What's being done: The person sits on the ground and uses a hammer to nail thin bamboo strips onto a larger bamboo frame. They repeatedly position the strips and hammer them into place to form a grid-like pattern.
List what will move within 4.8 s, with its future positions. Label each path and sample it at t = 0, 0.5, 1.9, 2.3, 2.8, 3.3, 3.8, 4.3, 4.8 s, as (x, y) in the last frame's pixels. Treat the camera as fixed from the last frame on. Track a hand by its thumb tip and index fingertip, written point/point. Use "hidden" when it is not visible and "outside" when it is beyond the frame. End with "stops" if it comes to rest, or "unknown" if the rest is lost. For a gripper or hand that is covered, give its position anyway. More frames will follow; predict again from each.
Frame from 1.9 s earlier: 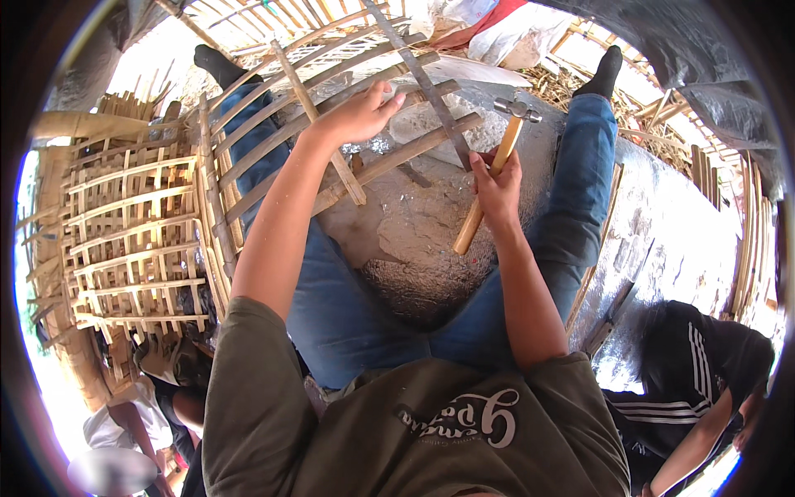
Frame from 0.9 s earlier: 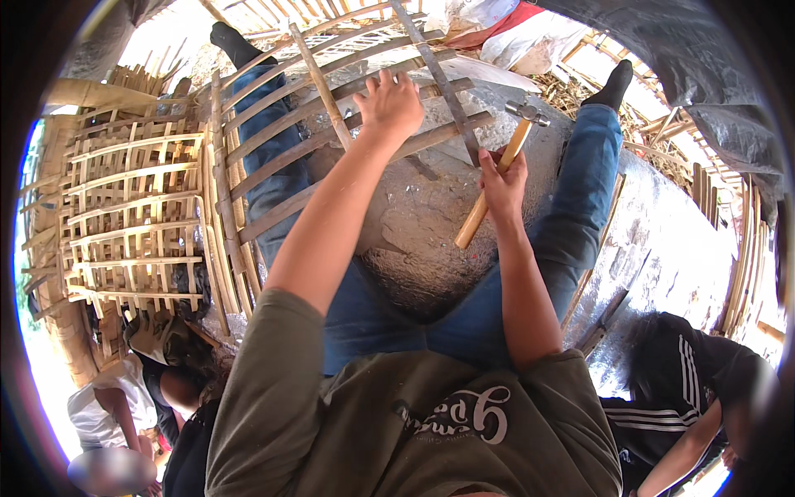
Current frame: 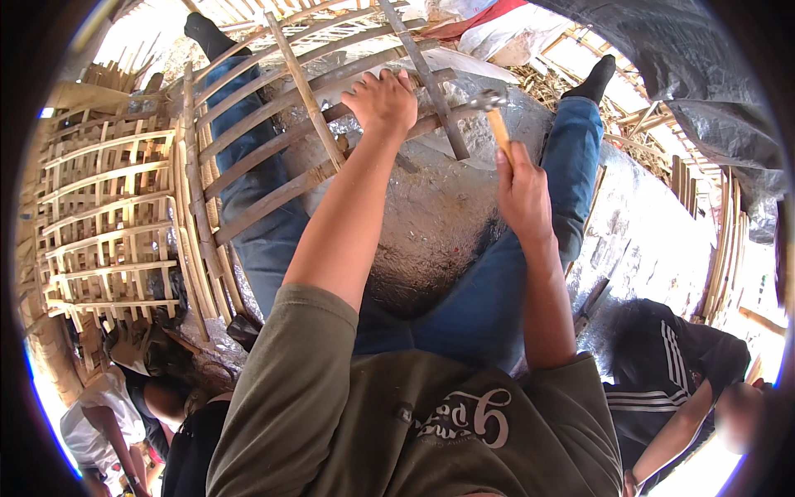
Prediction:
wooden-handled hammer: (508, 153) (504, 149) (505, 172) (503, 159) (515, 153) (496, 165) (494, 172) (514, 156) (510, 161)
bamboo lattice frame: (304, 91) (308, 94) (319, 113) stops

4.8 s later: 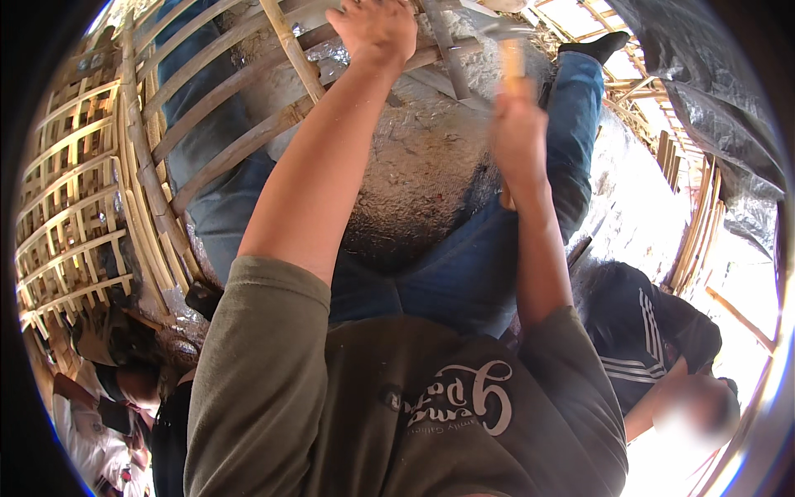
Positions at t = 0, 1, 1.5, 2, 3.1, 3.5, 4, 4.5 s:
wooden-handled hammer: (514, 106) (517, 126) (516, 114) (534, 109) (529, 111) stops
bamboo lattice frame: (289, 42) (277, 32) (266, 25) (260, 15) (277, 24) (285, 33) (284, 27) (284, 26)
left hand: (401, 2)/outside (395, 1)/(371, 14) outside (385, 3)/(353, 6) (404, 16)/(372, 25) (402, 17)/(381, 23) (400, 19)/(383, 25) (409, 28)/(383, 27)
right hand: (503, 86)/(508, 92) (530, 92)/(520, 107) (530, 79)/(519, 94) (553, 83)/(540, 92) (546, 80)/(536, 92) (542, 80)/(532, 92) (533, 80)/(525, 95) (533, 80)/(525, 93)

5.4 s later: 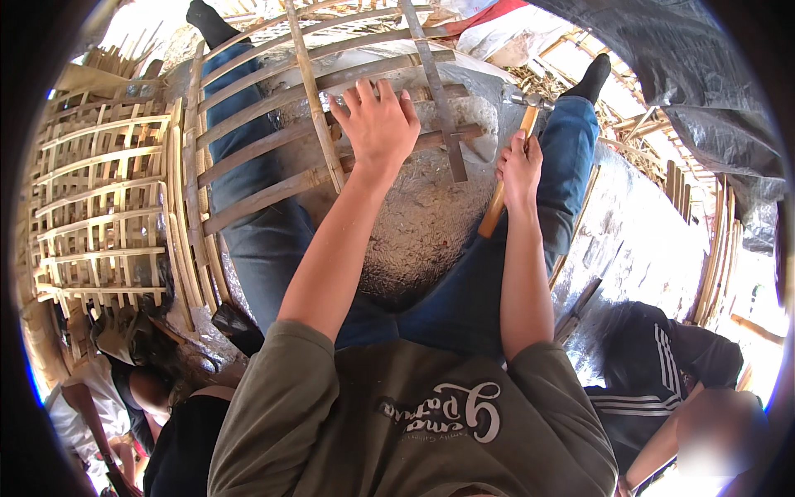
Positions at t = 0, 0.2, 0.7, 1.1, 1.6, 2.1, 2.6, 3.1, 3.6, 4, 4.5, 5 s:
wooden-handled hammer: (513, 162) (514, 161) (520, 162) (518, 163) (528, 175) (507, 200) (502, 200) (511, 149) (486, 133) (509, 121) (489, 129) (477, 128)
bamboo lattice frame: (312, 93) (312, 91) (326, 75) (329, 84) (329, 83) (329, 88) (334, 92) (335, 84) stops
left hand: (403, 95)/(378, 88) (395, 94)/(371, 99) (407, 91)/(385, 97) (410, 91)/(382, 90) (420, 94)/(381, 85) (419, 95)/(379, 91) (423, 93)/(384, 94) (427, 93)/(390, 92) (430, 94)/(395, 91) stops
right hand: (519, 130)/(514, 146) (519, 128)/(513, 144) (527, 131)/(520, 147) (523, 133)/(516, 149) (519, 160)/(519, 173) (503, 181)/(507, 189) (494, 182)/(501, 189) (498, 144)/(509, 146) (479, 135)/(491, 133) (498, 123)/(511, 122) (482, 134)/(494, 129) (479, 132)/(491, 128)

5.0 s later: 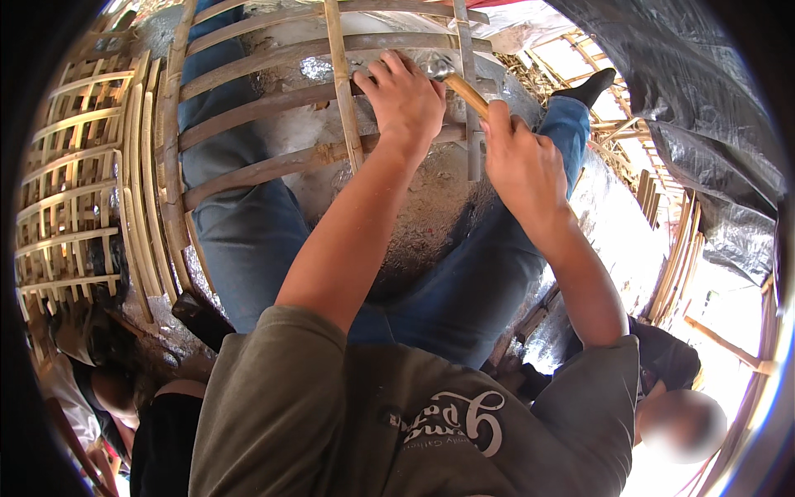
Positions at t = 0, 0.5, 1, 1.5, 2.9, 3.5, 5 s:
wooden-handled hammer: (492, 119) (514, 132) (531, 139) (533, 136) (525, 141) (513, 145) (542, 152)
left hand: (436, 77)/(394, 57) (438, 73)/(396, 62) (437, 74)/(393, 63) (436, 74)/(393, 63) (435, 74)/(393, 64) (434, 76)/(394, 66) (469, 89)/(417, 79)
right hand: (494, 125)/(508, 122) (501, 133)/(516, 132) (516, 135)/(529, 136) (522, 126)/(529, 131) (520, 120)/(522, 126) (508, 121)/(509, 131) (555, 132)/(540, 142)

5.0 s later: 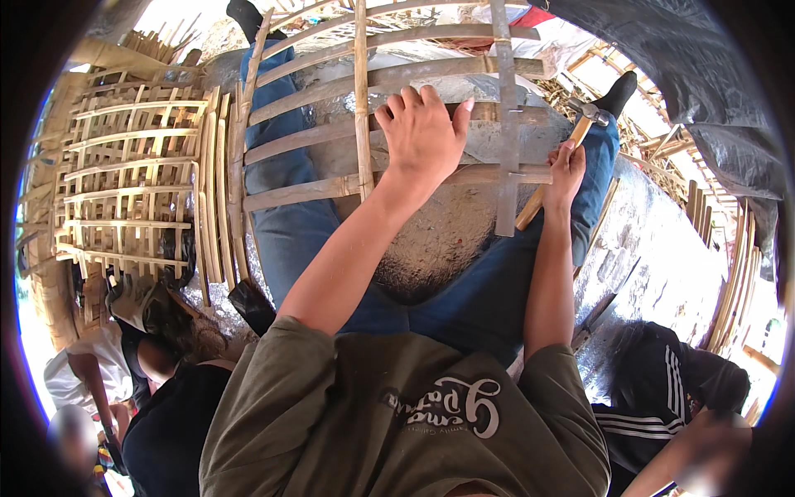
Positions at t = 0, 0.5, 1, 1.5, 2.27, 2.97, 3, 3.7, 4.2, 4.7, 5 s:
wooden-handled hammer: (563, 162) (562, 159) (563, 163) (554, 164) (552, 163) (550, 172) (550, 172) (551, 155) (518, 122) (521, 114) (514, 123)
bamboo lattice frame: (361, 81) (366, 90) (367, 109) (364, 113) (366, 114) (371, 119) (371, 120) (372, 115) (375, 119) (387, 113) (388, 113)
left hand: (468, 106)/(427, 104) (478, 116)/(441, 110) (462, 137)/(429, 133) (455, 143)/(430, 135) (437, 109)/(407, 111) (442, 116)/(409, 126) (442, 115)/(409, 125) (442, 110)/(411, 118) (444, 111)/(417, 116) (449, 110)/(421, 117) (451, 111)/(424, 116)
right hand: (571, 140)/(560, 153) (570, 139)/(559, 150) (571, 139)/(563, 151) (564, 137)/(555, 149) (556, 140)/(550, 156) (550, 149)/(545, 162) (551, 149)/(545, 161) (547, 137)/(545, 150) (509, 127)/(523, 125) (512, 116)/(526, 113) (508, 127)/(523, 126)

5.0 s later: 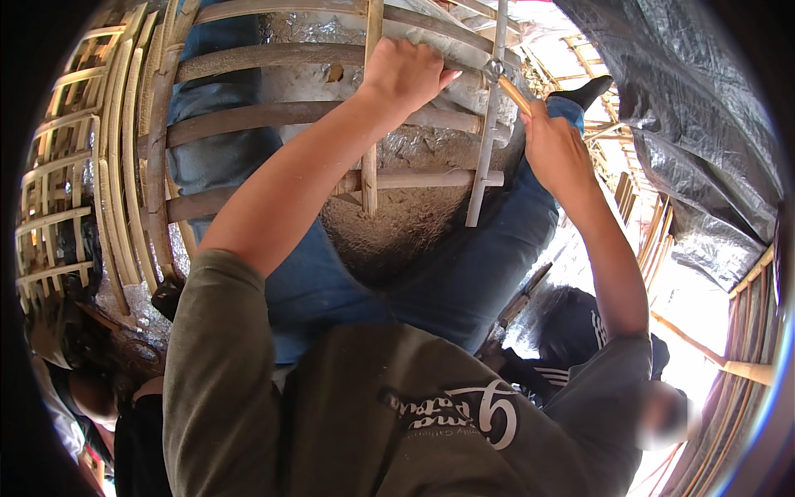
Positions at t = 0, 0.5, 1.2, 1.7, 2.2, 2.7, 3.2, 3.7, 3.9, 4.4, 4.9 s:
wooden-handled hammer: (530, 114) (539, 117) (532, 151) (554, 149) (526, 143) (536, 143) (529, 143) (516, 150) (525, 156) (533, 153) (541, 159)
bamboo lattice frame: (373, 57) (369, 58) (362, 60) (356, 59) (352, 59) (350, 57) (349, 57) (349, 59) (348, 58) (349, 53) (367, 65)
left hand: (455, 76)/(415, 71) (453, 77)/(411, 79) (450, 74)/(413, 68) (447, 73)/(411, 63) (446, 73)/(408, 65) (443, 72)/(405, 62) (443, 72)/(403, 62) (443, 72)/(404, 62) (443, 72)/(401, 65) (442, 70)/(396, 63) (469, 95)/(422, 83)
right hand: (525, 118)/(537, 120) (534, 121)/(544, 123) (521, 135)/(528, 140) (547, 130)/(543, 137) (525, 128)/(521, 135) (536, 124)/(528, 136) (525, 122)/(518, 133) (517, 126)/(511, 139) (533, 133)/(521, 144) (551, 133)/(536, 142) (560, 140)/(546, 146)

